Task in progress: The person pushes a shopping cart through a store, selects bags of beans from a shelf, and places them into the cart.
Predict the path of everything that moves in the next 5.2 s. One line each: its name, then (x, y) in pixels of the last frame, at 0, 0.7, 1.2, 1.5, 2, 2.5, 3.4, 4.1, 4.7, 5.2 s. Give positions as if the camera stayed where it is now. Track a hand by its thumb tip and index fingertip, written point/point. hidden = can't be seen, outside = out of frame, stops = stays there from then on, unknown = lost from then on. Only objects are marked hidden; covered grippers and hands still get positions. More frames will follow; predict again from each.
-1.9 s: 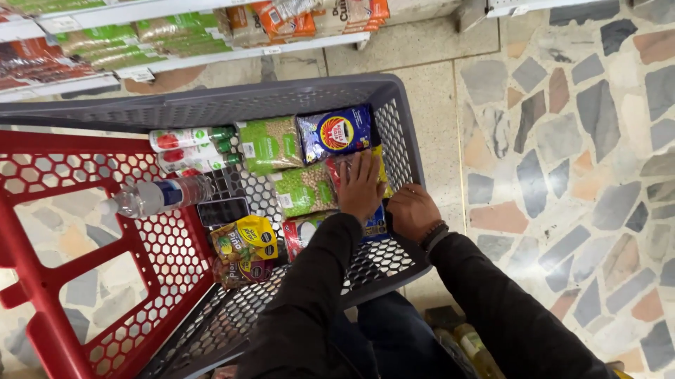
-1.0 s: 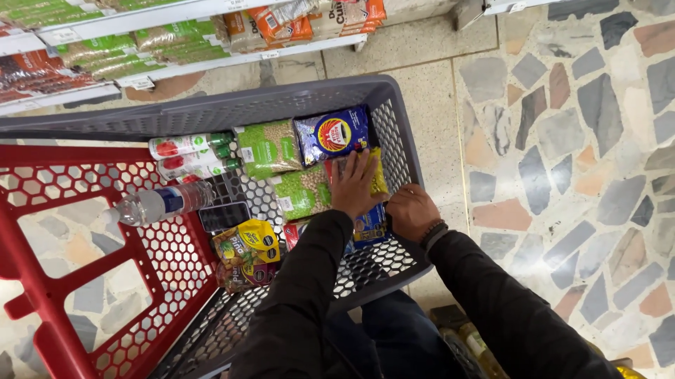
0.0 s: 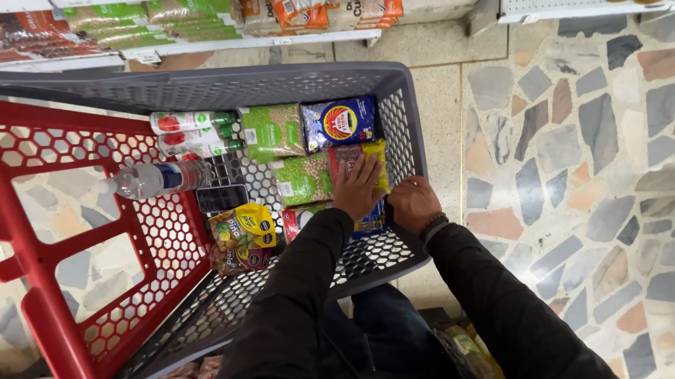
gray and red shopping cart: (216, 202) (212, 204) (196, 209) (201, 213) (198, 215) (204, 234) (175, 240) (87, 230) (108, 230) (109, 231)
left hand: (388, 190)/(381, 162) (380, 186)/(382, 163) (353, 205)/(348, 177) (323, 241)/(309, 208) (277, 340)/(252, 311) outside/(231, 372) outside outside outside/(136, 376) outside
right hand: (394, 197)/(395, 204) (395, 200)/(394, 207) (391, 206)/(388, 211) (390, 226)/(386, 226) (394, 273)/(388, 255) (365, 344)/(364, 323) (316, 352)/(324, 331) (240, 324)/(254, 309) (257, 342)/(266, 326) (254, 355)/(263, 338)

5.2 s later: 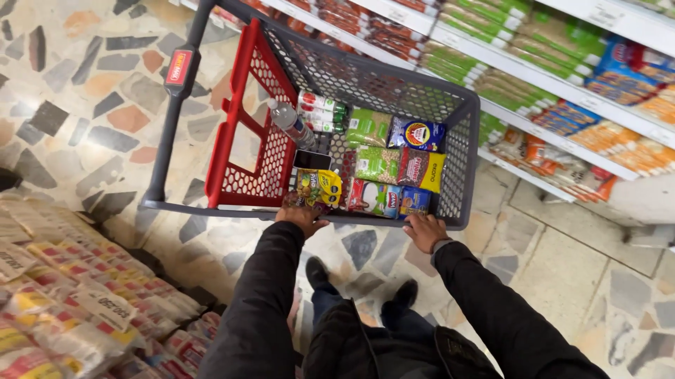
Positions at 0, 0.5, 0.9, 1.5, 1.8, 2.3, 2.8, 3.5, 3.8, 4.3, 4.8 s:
gray and red shopping cart: (322, 135) (299, 123) (276, 117) (277, 115) (275, 116) (269, 112) stops
left hand: (328, 222)/(318, 216) (299, 205)/(291, 201) (269, 189)/(261, 188) (266, 185)/(261, 185) (273, 190)/(270, 183) (378, 153)/(384, 132) (501, 238)/(507, 200) (636, 367)/(646, 317) (657, 347)/(670, 295) (669, 195)/(671, 152) outside
right hand: (405, 226)/(408, 223) (377, 204)/(382, 200) (349, 187)/(355, 184) (354, 196)/(361, 182) (371, 197)/(379, 181) (467, 208)/(482, 188) (621, 325)/(642, 295) outside outside outside outside

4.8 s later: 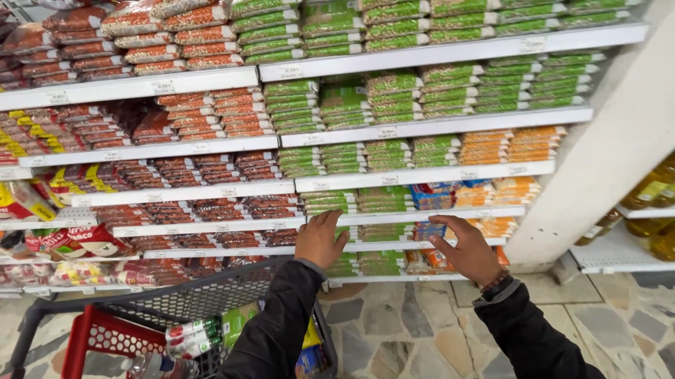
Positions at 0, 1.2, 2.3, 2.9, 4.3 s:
left hand: (345, 232)/(340, 212) (317, 67)/(309, 46) outside (289, 0)/outside outside
right hand: (433, 239)/(428, 221) (366, 63)/(359, 48) outside (302, 3)/outside (315, 18)/(311, 3)

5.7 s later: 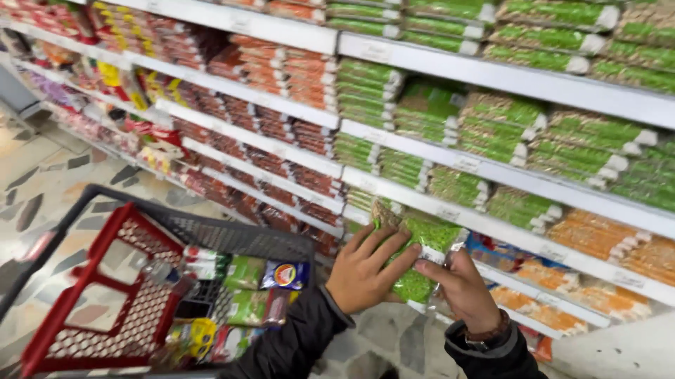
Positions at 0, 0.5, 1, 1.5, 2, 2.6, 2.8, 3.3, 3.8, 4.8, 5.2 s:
green bag of beans: (413, 253) outside outside outside outside outside outside outside outside outside outside
left hand: (417, 302)/(419, 244) outside/(267, 331) outside outside outside outside outside outside outside outside outside
right hand: (420, 266)/(457, 281) outside outside outside outside outside outside outside outside outside outside

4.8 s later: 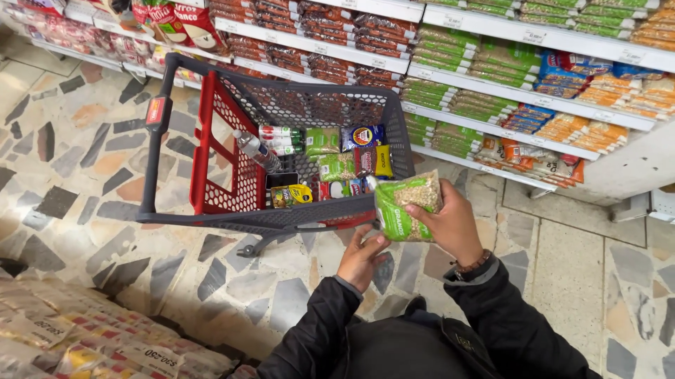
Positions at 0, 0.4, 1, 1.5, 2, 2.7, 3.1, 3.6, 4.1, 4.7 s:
green bag of beans: (407, 207) (386, 219) (363, 194) (360, 152) (358, 161) (327, 143) (324, 132) stops
left hand: (383, 238)/(371, 227) (361, 227)/(361, 212) (340, 182)/(337, 180) (342, 142)/(339, 142) (338, 134)/(336, 138) (310, 109)/(310, 114) (303, 114)/(299, 109) (332, 105)/(327, 96) (340, 111)/(334, 99) (347, 119)/(340, 98)
right hand: (399, 206)/(420, 185) (391, 203)/(394, 189) (375, 179)/(374, 162) (383, 133)/(384, 120) (366, 133)/(379, 130) (333, 129)/(340, 120) (333, 119)/(342, 109) (355, 128)/(361, 118) (359, 132)/(370, 123) (361, 133)/(372, 125)

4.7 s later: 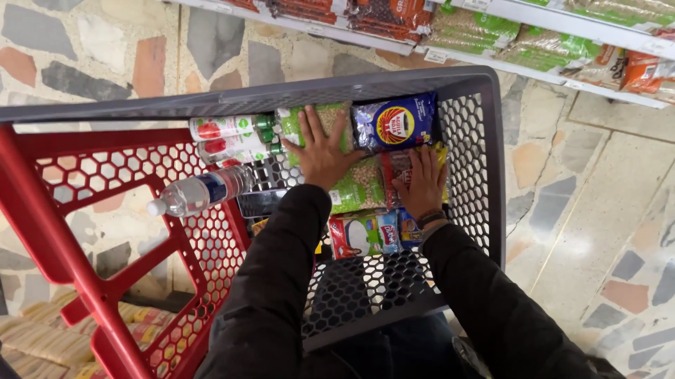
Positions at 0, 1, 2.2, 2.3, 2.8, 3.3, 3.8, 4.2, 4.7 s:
green bag of beans: (314, 133) (314, 148) stops
left hand: (364, 155)/(343, 110) (291, 224)/(279, 220) outside outside outside outside outside outside outside
right hand: (392, 177)/(412, 150) (359, 212)/(365, 184) outside outside outside outside outside outside outside

